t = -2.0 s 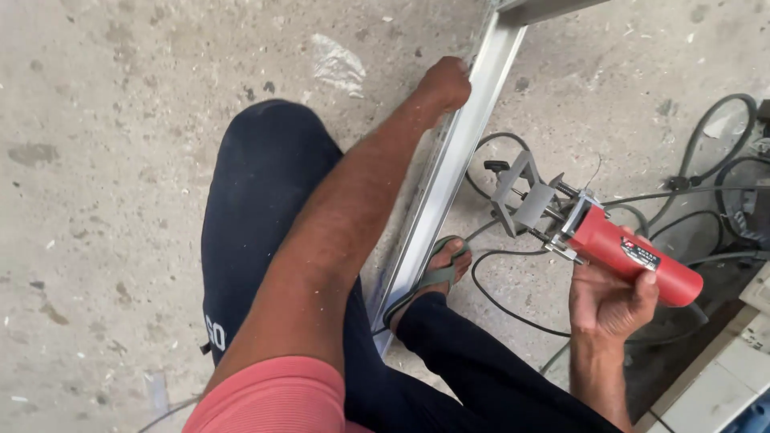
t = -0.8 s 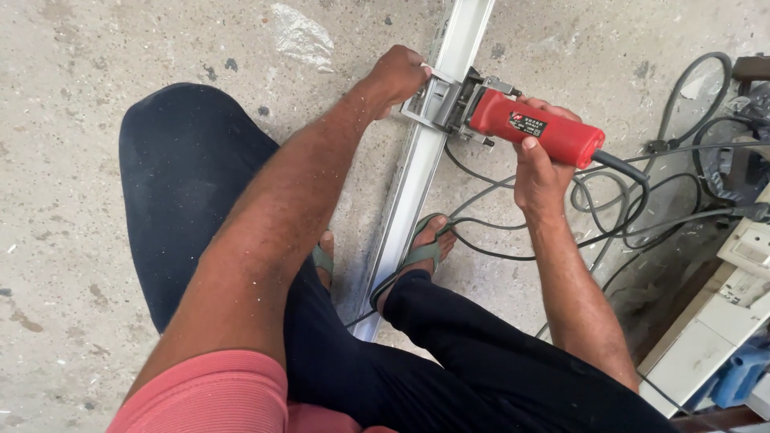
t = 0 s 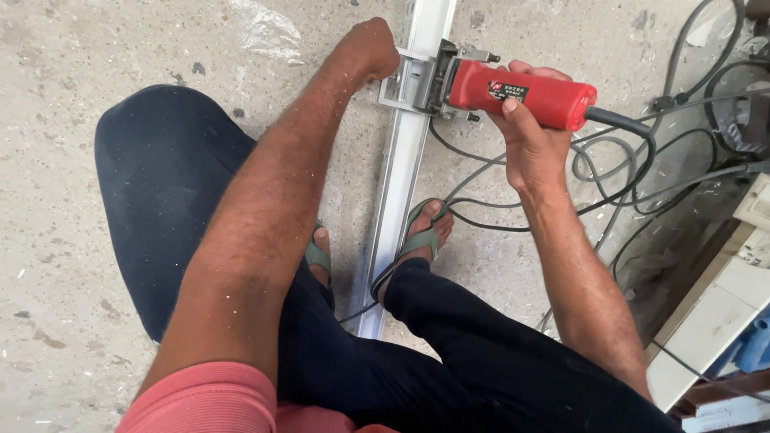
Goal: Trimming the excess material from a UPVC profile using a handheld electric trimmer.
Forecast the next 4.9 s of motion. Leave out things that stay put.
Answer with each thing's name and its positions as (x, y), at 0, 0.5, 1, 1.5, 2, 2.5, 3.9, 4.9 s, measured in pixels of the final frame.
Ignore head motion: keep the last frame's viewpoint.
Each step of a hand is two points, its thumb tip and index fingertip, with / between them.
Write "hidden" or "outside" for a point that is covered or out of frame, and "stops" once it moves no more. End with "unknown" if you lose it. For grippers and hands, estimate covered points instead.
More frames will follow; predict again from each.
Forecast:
red electric trimmer with metal clamp guide: (484, 88) (486, 89) (488, 91) (485, 89) (481, 89) (482, 83) (486, 83) (465, 80)
left hand: (379, 59)/(379, 53) (368, 71)/(373, 73) (358, 73)/(362, 64) (381, 69)/(373, 67) (381, 64)/(390, 61) (394, 57)/(397, 51) (397, 55)/(396, 53) (387, 52)/(391, 53)

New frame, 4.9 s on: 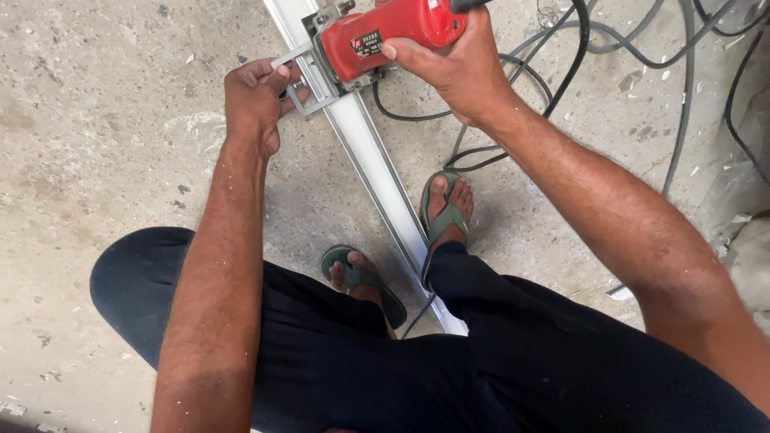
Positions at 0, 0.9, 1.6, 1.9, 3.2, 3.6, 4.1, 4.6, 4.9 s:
left hand: (285, 69)/(293, 64) (279, 67)/(286, 64) (287, 67)/(287, 66) (289, 67)/(279, 84) (285, 96)/(281, 79) (282, 83)/(289, 81) (271, 73)/(283, 91) (281, 78)/(294, 95) (287, 81)/(296, 87)
right hand: (393, 49)/(410, 4) (389, 46)/outside (389, 45)/outside (394, 43)/outside (394, 40)/outside (396, 38)/outside (395, 40)/outside (393, 40)/outside (391, 37)/outside

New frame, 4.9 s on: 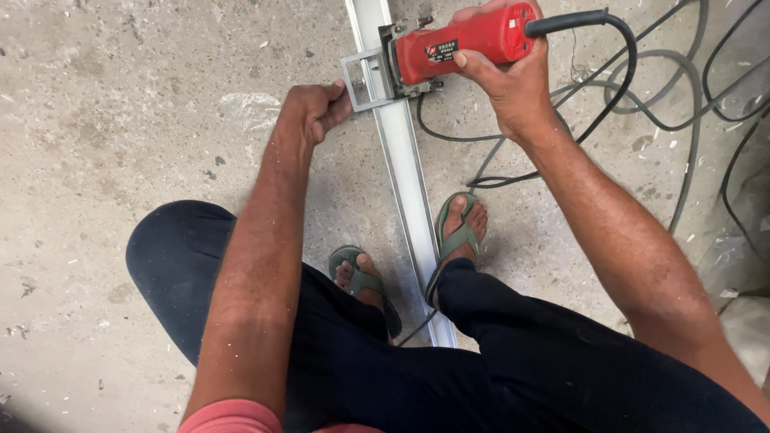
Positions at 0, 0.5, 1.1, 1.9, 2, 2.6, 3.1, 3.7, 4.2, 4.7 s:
red electric trimmer with metal clamp guide: (428, 53) (431, 52) (435, 47) (422, 76) (415, 62) (433, 76) (403, 31) (404, 40) stops
left hand: (341, 83)/(347, 90) (345, 95)/(345, 86) (346, 92)/(342, 73) (352, 81)/(347, 83) (349, 81)/(344, 89) (366, 89)/(363, 91) (327, 19)/(327, 36) (323, 23)/(324, 51) (324, 26)/(324, 55) (326, 30)/(325, 61)
right hand: (457, 58)/(485, 16) (460, 56)/(488, 11) (458, 50)/(492, 5) (445, 78)/(460, 40) (452, 68)/(460, 35) (511, 32)/(474, 22) outside outside outside (482, 18)/outside

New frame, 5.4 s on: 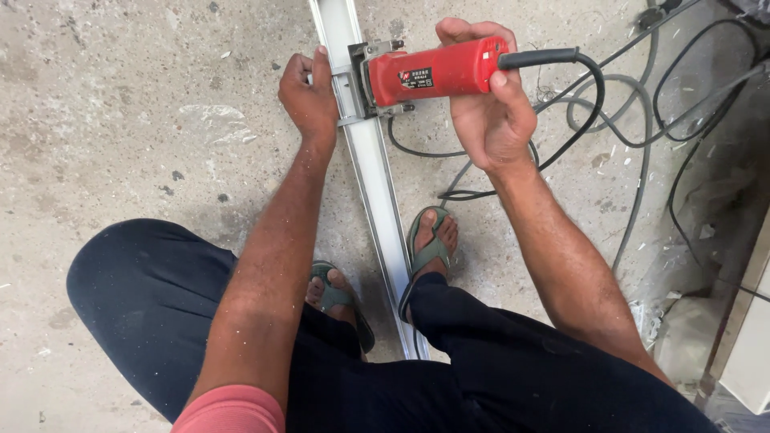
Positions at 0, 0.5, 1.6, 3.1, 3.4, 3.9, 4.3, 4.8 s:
left hand: (318, 47)/(318, 79) (319, 49)/(321, 77) (323, 46)/(323, 45) (320, 48)/(324, 47) stops
right hand: (500, 76)/(479, 32) (497, 73)/(476, 42) (433, 75)/(451, 43) (430, 78)/(444, 53) (429, 79)/(443, 54) (428, 79)/(444, 56) (428, 79)/(438, 49) (431, 76)/(434, 51)

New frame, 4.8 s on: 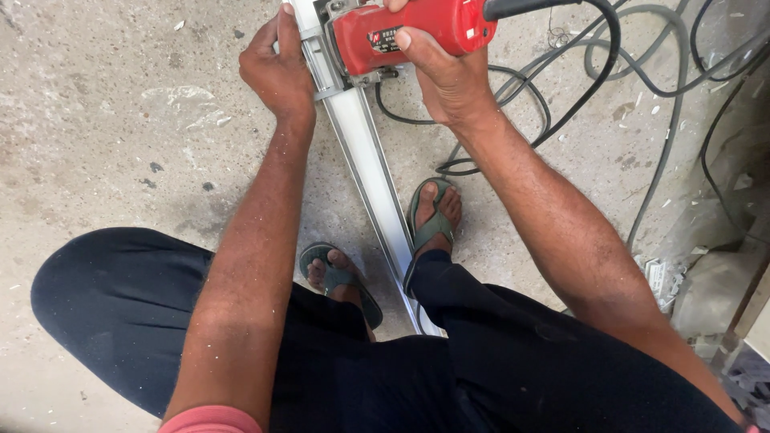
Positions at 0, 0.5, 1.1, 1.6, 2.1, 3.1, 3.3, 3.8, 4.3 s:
red electric trimmer with metal clamp guide: (378, 36) (378, 36) (381, 48) (384, 54) (385, 62) (374, 36) (375, 36) (379, 55) (382, 62)
right hand: (403, 40)/(405, 6) (402, 41)/(404, 3) (401, 53)/(419, 18) (400, 65)/(424, 26) (404, 70)/(428, 26) (396, 40)/(408, 3) (397, 41)/(403, 5) (399, 63)/(422, 22) (400, 73)/(428, 37)

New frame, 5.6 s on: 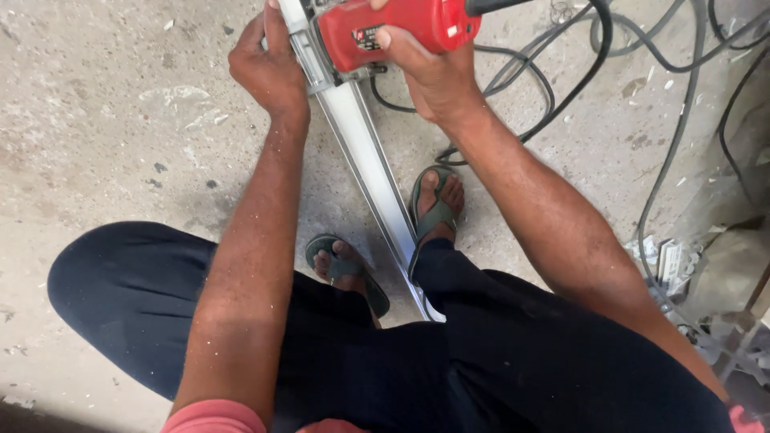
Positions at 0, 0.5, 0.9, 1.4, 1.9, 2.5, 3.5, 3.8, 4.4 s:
red electric trimmer with metal clamp guide: (361, 31) (359, 46) (361, 48) (362, 51) (363, 55) (363, 58) (368, 66) (360, 53) (369, 62)
right hand: (382, 47)/(388, 13) (371, 56)/(395, 18) (374, 60)/(398, 13) (376, 64)/(399, 18) (374, 70)/(397, 24) (375, 72)/(396, 28) (380, 78)/(402, 32) (372, 64)/(398, 18) (380, 77)/(404, 34)

